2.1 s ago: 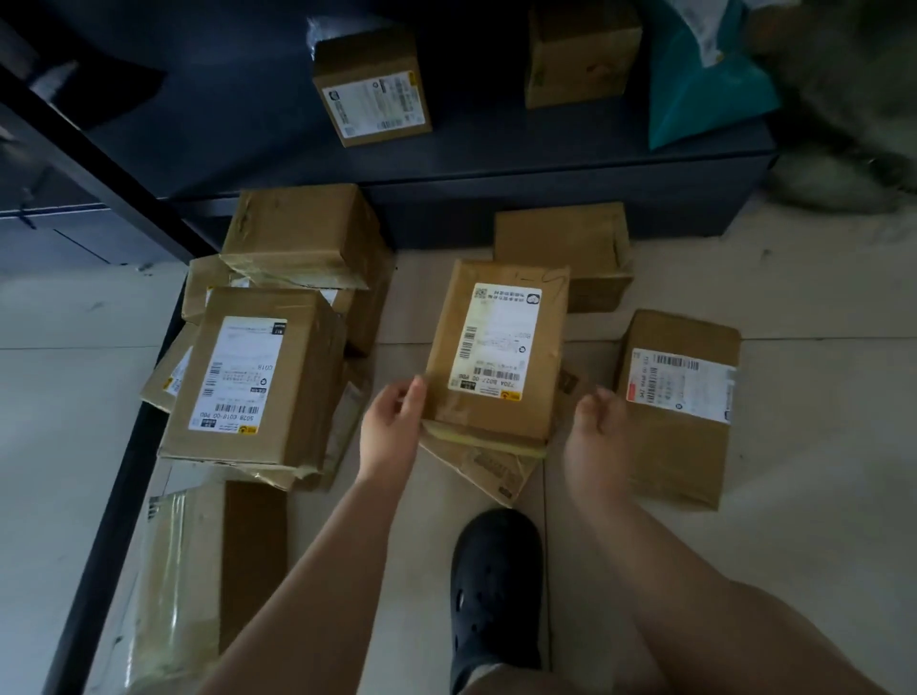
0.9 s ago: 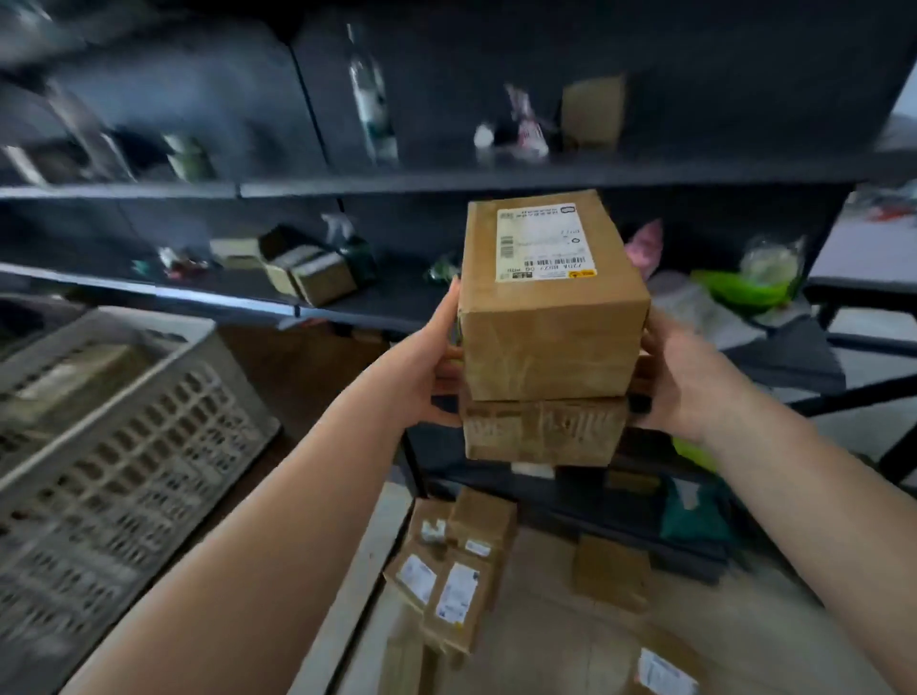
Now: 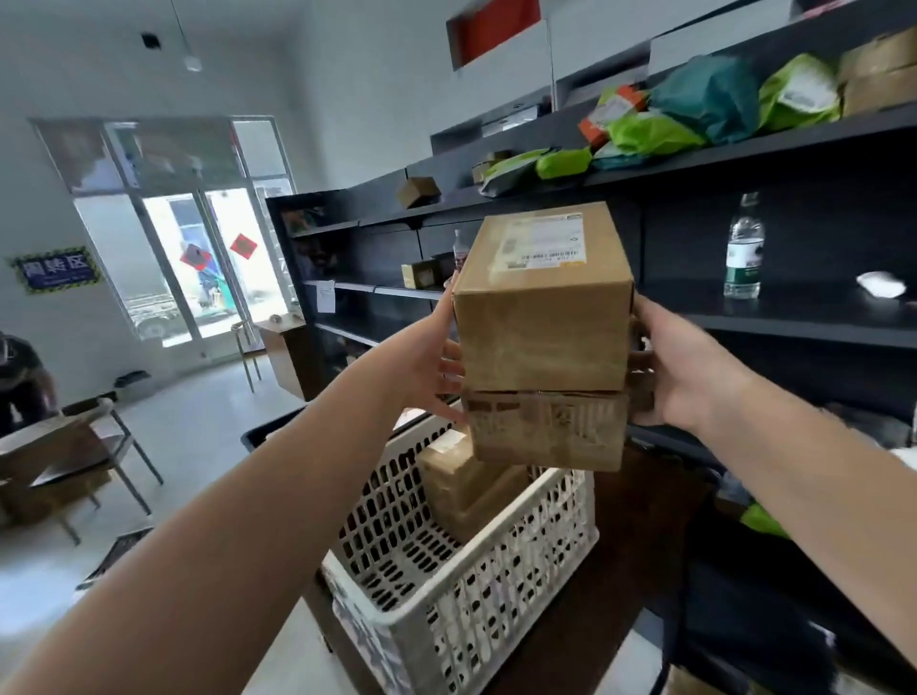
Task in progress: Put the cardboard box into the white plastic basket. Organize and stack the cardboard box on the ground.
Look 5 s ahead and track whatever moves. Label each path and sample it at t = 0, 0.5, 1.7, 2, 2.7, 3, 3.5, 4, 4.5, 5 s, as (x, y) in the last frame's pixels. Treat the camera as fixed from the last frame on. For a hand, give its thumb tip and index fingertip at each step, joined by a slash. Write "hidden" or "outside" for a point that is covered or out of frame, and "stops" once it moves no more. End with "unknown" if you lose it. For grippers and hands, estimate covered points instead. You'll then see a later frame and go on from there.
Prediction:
cardboard box with white shipping label: (545, 297) (466, 336) (496, 484) (496, 484) (496, 484) hidden hidden hidden hidden hidden
flat taped cardboard box: (546, 428) (456, 424) (422, 528) hidden hidden hidden hidden hidden hidden hidden
left hand: (468, 283)/(489, 364) (409, 326)/(432, 381) (465, 421)/(476, 413) (557, 494)/(571, 474) outside outside outside outside outside outside
right hand: (613, 284)/(594, 324) (497, 323)/(489, 350) (499, 433)/(521, 430) (597, 530)/(625, 515) outside outside outside outside outside outside

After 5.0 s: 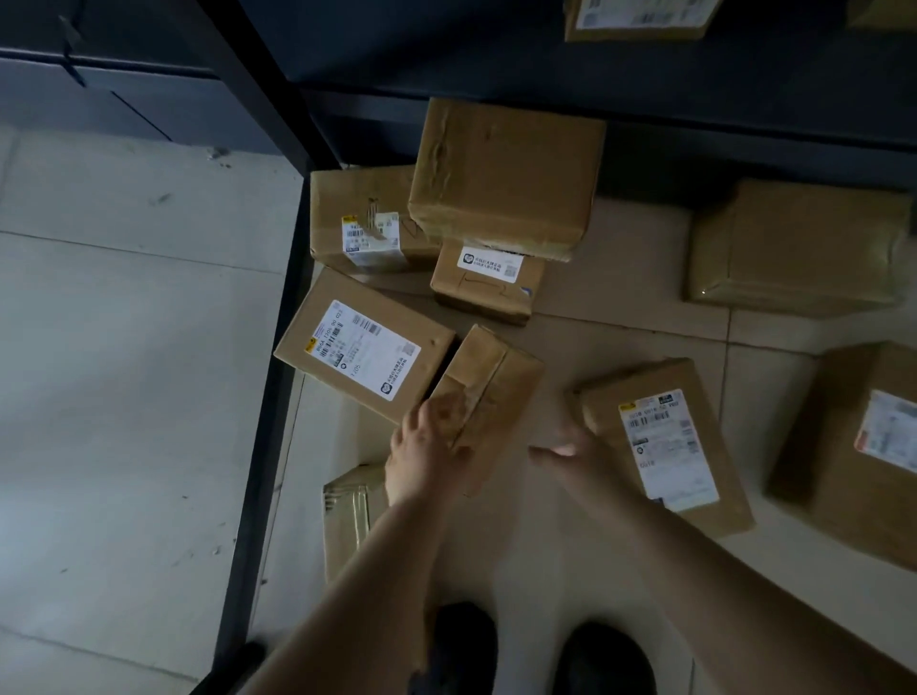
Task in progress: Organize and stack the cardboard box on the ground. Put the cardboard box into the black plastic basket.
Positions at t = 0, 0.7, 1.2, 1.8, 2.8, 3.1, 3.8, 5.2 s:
brown cardboard box with white label: (665, 451) (665, 451) (665, 451) (665, 451) (695, 516) (701, 528) hidden hidden
cardboard box with yellow-taped label: (481, 401) (543, 396) (487, 399) (520, 380) (702, 451) (704, 419) hidden hidden
left hand: (469, 441)/(445, 402) (511, 413)/(466, 391) (502, 385)/(451, 357) (449, 358)/(460, 337) (633, 494)/(610, 475) (644, 452)/(633, 447) unknown
right hand: (528, 448)/(550, 435) (552, 436)/(568, 418) (526, 414)/(557, 370) (556, 423)/(562, 375) (820, 499)/(785, 492) (784, 479)/(753, 464) unknown

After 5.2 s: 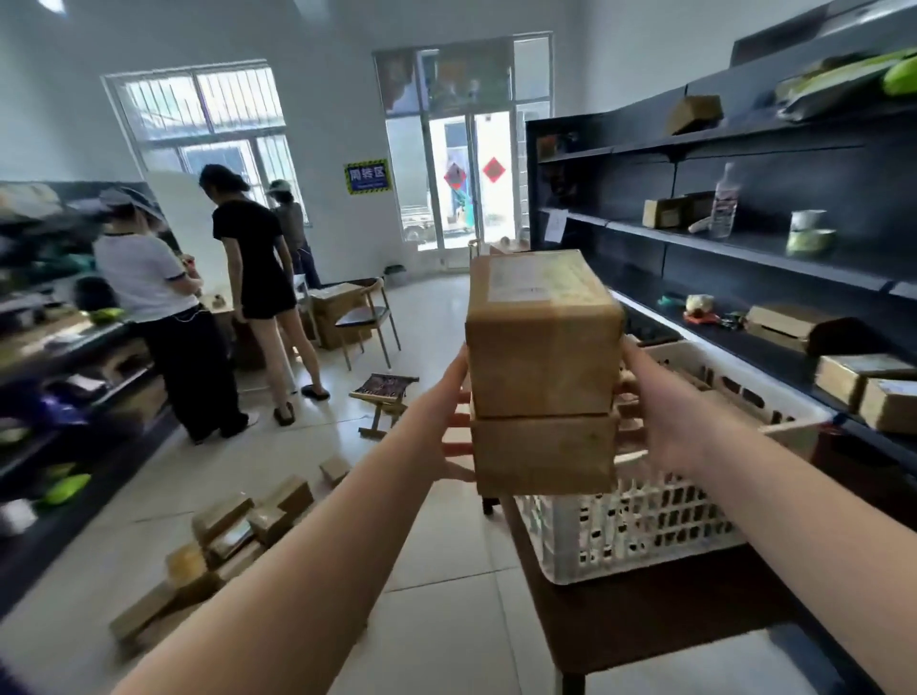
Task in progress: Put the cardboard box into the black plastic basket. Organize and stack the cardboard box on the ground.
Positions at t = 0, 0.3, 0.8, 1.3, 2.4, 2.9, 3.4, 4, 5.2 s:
brown cardboard box with white label: (545, 453) (475, 413) (457, 355) (469, 317) (558, 329) (539, 358) (539, 358) hidden hidden
cardboard box with yellow-taped label: (543, 332) (471, 318) (455, 284) (483, 264) (593, 293) (565, 339) (565, 339) hidden hidden
left hand: (477, 344)/(487, 404) (412, 326)/(428, 376) (415, 282)/(426, 323) (446, 259)/(454, 289) (555, 272)/(557, 297) (547, 292)/(555, 294) (549, 335)/(566, 336) (639, 487)/(671, 496) outside
right hand: (600, 326)/(580, 389) (500, 301)/(504, 353) (479, 271)/(476, 313) (488, 256)/(480, 284) (550, 262)/(573, 301) (559, 307)/(568, 311) (545, 339)/(561, 342) (610, 534)/(649, 546) outside

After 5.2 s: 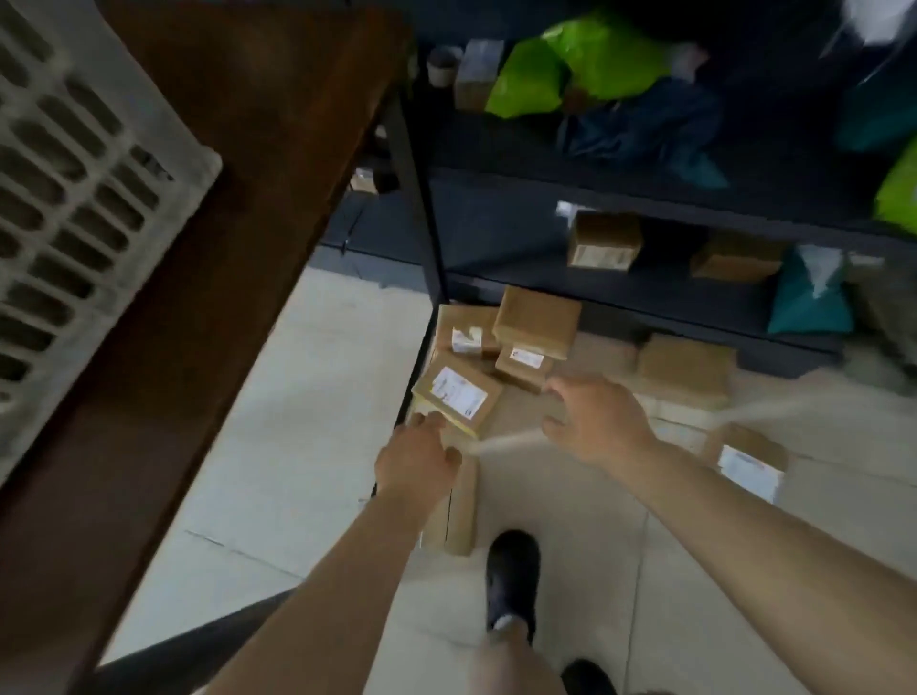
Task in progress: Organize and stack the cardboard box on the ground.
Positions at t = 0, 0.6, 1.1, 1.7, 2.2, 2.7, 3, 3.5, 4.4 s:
cardboard box with shiny taped side: (453, 507) (466, 493) (550, 457) (550, 437) (554, 433) stops
labelled cardboard box with yellow-taped sides: (458, 393) (458, 393) (458, 393) (458, 393) (458, 393) (458, 393) (461, 394) (465, 419) (569, 413)
left hand: (449, 444)/(443, 416) (482, 502)/(450, 452) (528, 456)/(523, 435) (570, 457)/(529, 425) (534, 450)/(518, 427) (507, 420)/(491, 401) (496, 438)/(485, 411) (457, 452)/(455, 452) (538, 440)/(538, 432)
right hand: (537, 409)/(538, 384) (501, 441)/(502, 429) (554, 435)/(555, 439) (580, 440)/(576, 446) (566, 443)/(563, 420) (545, 465)/(544, 430) (546, 442)/(556, 414) (482, 436)/(497, 412) (595, 432)/(605, 414)

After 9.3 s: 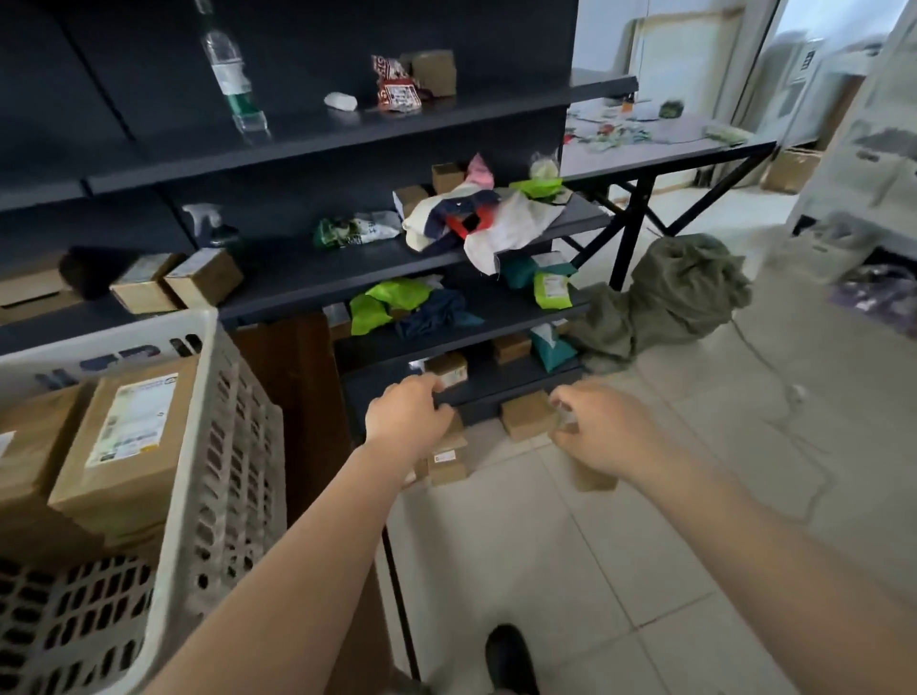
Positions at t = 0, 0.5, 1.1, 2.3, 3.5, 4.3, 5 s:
cardboard box with worn taped edges: hidden (438, 419) (438, 419) (440, 427) (446, 443) (485, 434) (480, 431)
left hand: (444, 400)/(443, 383) (426, 349)/(422, 344) (418, 421)/(410, 417) (429, 445)/(420, 441) (434, 450)/(422, 462) (446, 455)/(439, 450) (405, 470)/(390, 463)
right hand: (546, 421)/(545, 397) (493, 345)/(493, 338) (451, 408)/(452, 406) (457, 427)/(455, 417) (454, 445)/(459, 420) (479, 459)/(480, 436) (426, 473)/(420, 465)

